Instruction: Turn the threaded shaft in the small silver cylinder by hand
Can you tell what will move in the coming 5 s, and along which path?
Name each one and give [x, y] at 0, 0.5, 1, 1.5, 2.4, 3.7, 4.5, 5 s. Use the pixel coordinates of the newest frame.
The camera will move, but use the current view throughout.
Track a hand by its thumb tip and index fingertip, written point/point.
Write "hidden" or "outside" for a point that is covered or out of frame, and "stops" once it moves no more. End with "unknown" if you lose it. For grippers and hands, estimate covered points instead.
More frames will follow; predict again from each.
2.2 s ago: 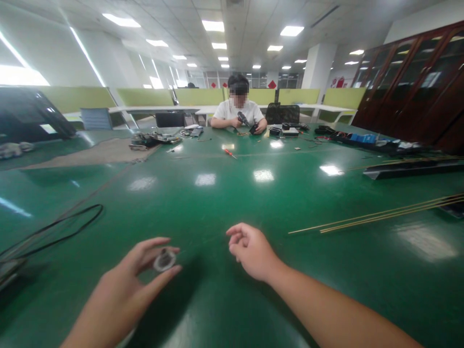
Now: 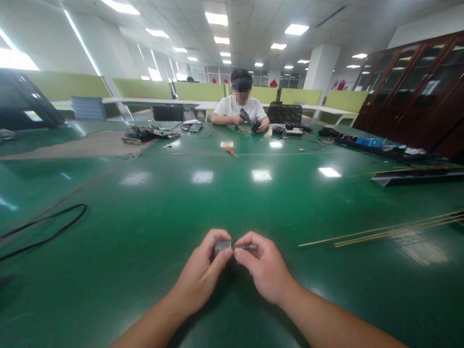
left hand: [229, 247]/[229, 243] [228, 247]/[228, 244] [228, 246]/[228, 243] [227, 246]/[226, 243] [226, 244]/[226, 242] [225, 243]/[226, 241] [225, 241]/[225, 240] [222, 239]/[222, 238]
right hand: [234, 253]/[235, 256] [235, 252]/[237, 255] [236, 251]/[239, 255] [236, 251]/[238, 254] [236, 251]/[240, 253] [238, 247]/[243, 252] [240, 246]/[244, 250] [241, 244]/[244, 249]

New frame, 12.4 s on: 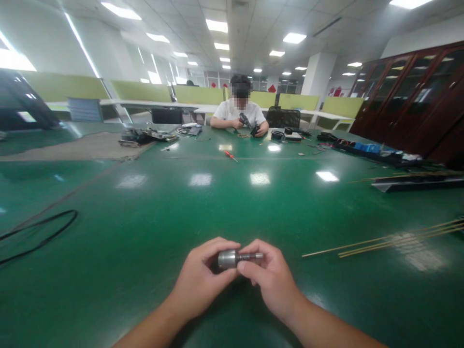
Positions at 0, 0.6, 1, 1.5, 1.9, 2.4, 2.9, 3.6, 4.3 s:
left hand: [240, 267]/[241, 252] [243, 266]/[240, 249] [240, 267]/[236, 248] [239, 265]/[235, 249] [239, 263]/[233, 249] stops
right hand: [238, 267]/[242, 262] [241, 264]/[243, 263] [242, 263]/[245, 264] [242, 260]/[244, 261] [243, 258]/[246, 261] [245, 255]/[247, 260] [246, 253]/[248, 259] stops

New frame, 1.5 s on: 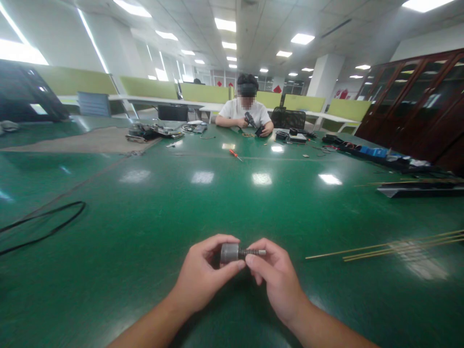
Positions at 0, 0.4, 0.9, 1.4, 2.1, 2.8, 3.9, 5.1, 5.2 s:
right hand: [247, 257]/[248, 259] [247, 255]/[250, 259] [249, 253]/[251, 257] [251, 251]/[252, 257] [253, 250]/[254, 258] [253, 251]/[254, 258] [255, 249]/[255, 258] [260, 243]/[259, 252] [261, 243]/[260, 252]

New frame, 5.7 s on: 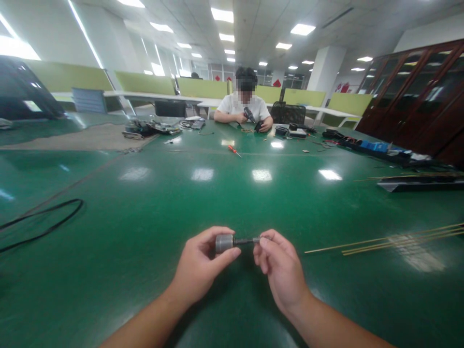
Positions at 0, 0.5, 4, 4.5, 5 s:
right hand: [261, 236]/[260, 244] [261, 236]/[261, 245] outside outside [214, 314]/[208, 294]

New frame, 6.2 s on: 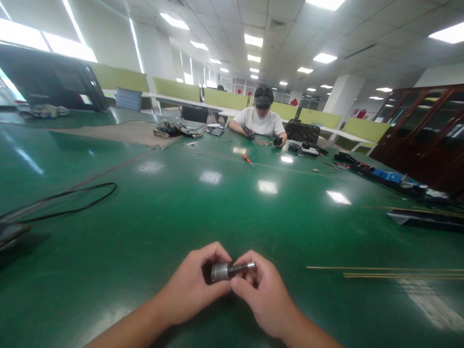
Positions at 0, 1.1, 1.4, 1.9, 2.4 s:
right hand: [234, 284]/[235, 276] [235, 282]/[238, 289] stops

